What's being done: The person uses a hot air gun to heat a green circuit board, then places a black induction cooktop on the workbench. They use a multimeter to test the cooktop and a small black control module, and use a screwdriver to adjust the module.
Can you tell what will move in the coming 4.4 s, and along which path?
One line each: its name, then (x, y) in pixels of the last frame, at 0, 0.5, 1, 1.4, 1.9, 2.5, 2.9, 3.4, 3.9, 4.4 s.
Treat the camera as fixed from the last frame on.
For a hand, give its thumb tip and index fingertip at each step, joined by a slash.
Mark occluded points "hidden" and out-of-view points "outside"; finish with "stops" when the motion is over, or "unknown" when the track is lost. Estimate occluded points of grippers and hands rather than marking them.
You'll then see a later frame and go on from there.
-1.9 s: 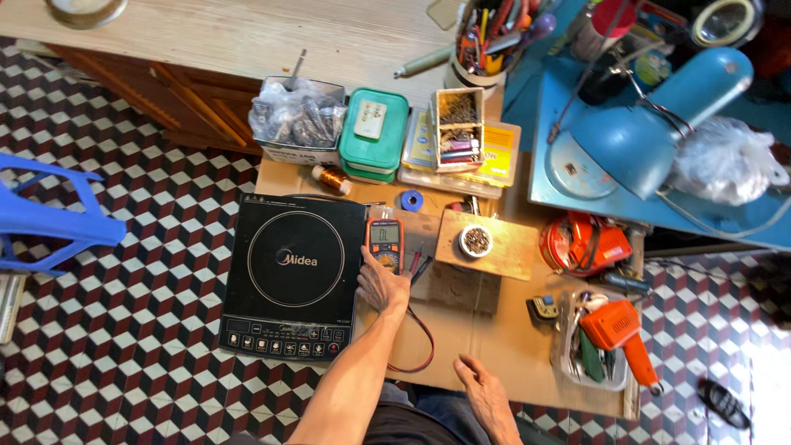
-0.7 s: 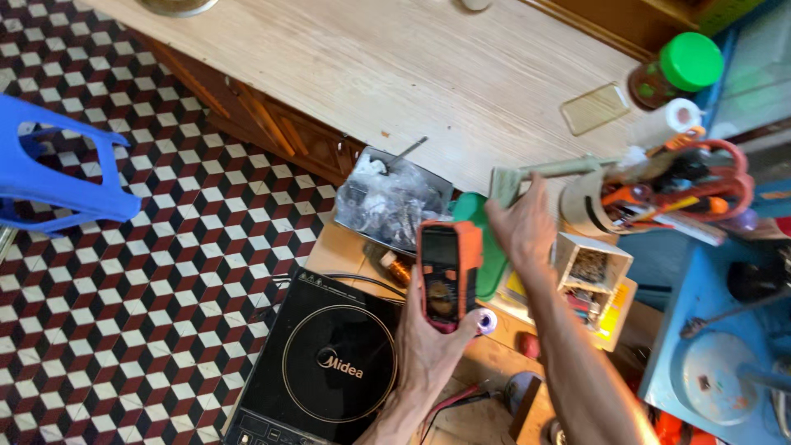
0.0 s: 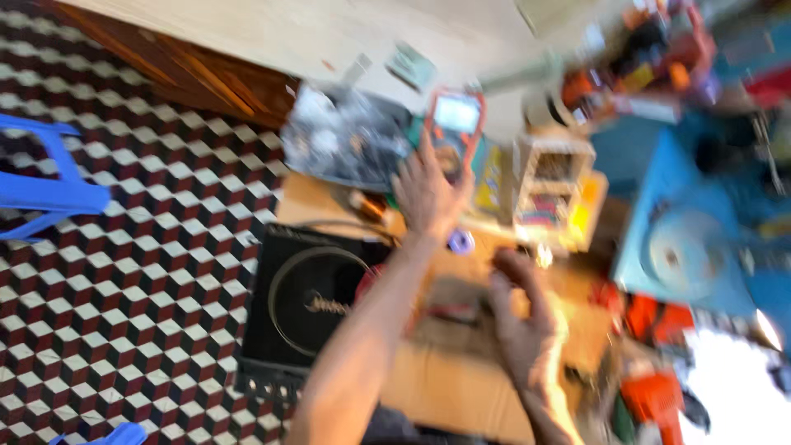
orange multimeter with leads: (454, 133) (447, 171) stops
small white cup of metal bits: (514, 304) (514, 304) (521, 313) (638, 332) (699, 317) stops
rectangular wooden board: (546, 342) (546, 342) (546, 342) (546, 342) (546, 342) (539, 340) (543, 352) (553, 368) (588, 402) (586, 391)
left hand: (465, 166)/(417, 129) (496, 337)/(499, 302) (564, 360)/(562, 333) (675, 379)/(699, 344) (733, 397)/(744, 357) (496, 333)/(484, 319) (506, 347)/(491, 328) (504, 350)/(467, 317) (468, 339)/(467, 339) (454, 307)/(452, 293)
right hand: (493, 284)/(501, 262) (501, 421)/(501, 399) outside outside outside (573, 339)/(558, 328) (569, 346)/(552, 330) (589, 378)/(580, 367) (537, 392)/(547, 383) (513, 366)/(519, 362)

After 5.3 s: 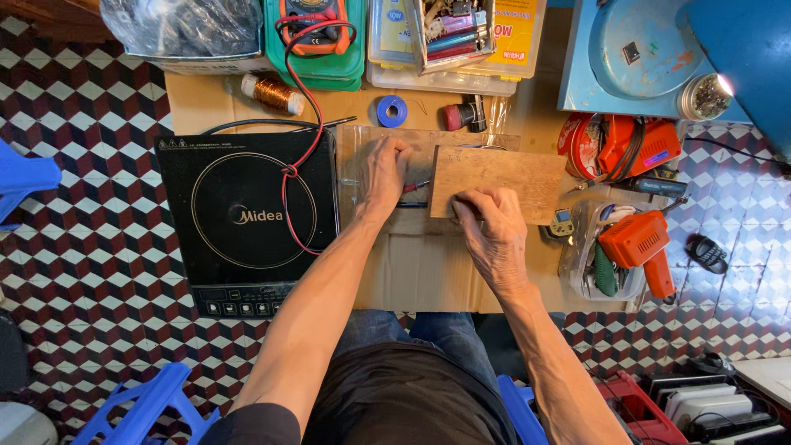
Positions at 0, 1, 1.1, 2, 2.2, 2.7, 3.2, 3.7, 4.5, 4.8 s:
small white cup of metal bits: (706, 96) (706, 96) (706, 96) (706, 96) (706, 96) (697, 98) (649, 132) (518, 170) stops
rectangular wooden board: (497, 183) (513, 183) stops
orange soldering gun: (637, 241) (637, 241) (637, 241) (637, 241) (656, 246) (753, 302) outside (669, 230) (662, 224) (661, 218)
left hand: (407, 150)/(403, 147) (781, 95)/(753, 94) (780, 87)/(750, 89) (596, 179)/(579, 184) (588, 165)/(580, 157) (739, 146)/(765, 76) (700, 160)/(711, 107) (548, 202)/(546, 162) (548, 202)/(531, 167) (549, 205)/(531, 168)
right hand: (460, 208)/(464, 197) (781, 85)/(774, 87) (773, 81)/(761, 84) (659, 286)/(691, 254) (662, 279)/(696, 249) (706, 301)/(726, 290) (764, 289)/(761, 273) (624, 255)/(615, 245) (614, 248)/(609, 242) (613, 243)/(607, 233)

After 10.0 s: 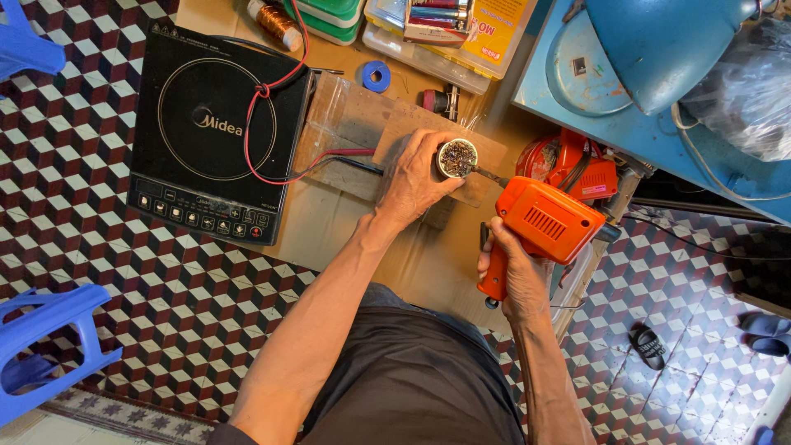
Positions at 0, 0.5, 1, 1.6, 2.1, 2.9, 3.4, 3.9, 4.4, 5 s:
orange soldering gun: (548, 222) (542, 221) (544, 220) (541, 215) (540, 217) (534, 214) (534, 215) (543, 229) stops

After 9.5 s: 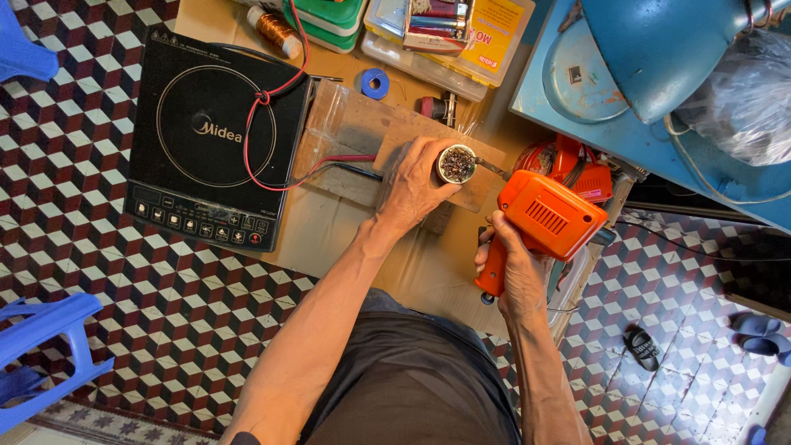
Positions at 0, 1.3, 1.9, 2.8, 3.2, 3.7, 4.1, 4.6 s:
small white cup of metal bits: (456, 164) (657, 160) (667, 130) hidden hidden hidden hidden hidden
orange soldering gun: (549, 218) (567, 290) stops
left hand: (458, 185)/(454, 141) (636, 180)/(661, 133) (624, 179)/(634, 135) (423, 138)/(429, 109) (412, 125)/(414, 106) (390, 120)/(392, 110) (366, 136)/(365, 142) (398, 145)/(405, 157)
right hand: (498, 218)/(493, 227) (552, 309)/(592, 312) (544, 313)/(586, 317) (469, 326)/(503, 329) (463, 334)/(491, 331) (446, 201)/(486, 174) (445, 155)/(482, 130) (426, 150)/(452, 141)

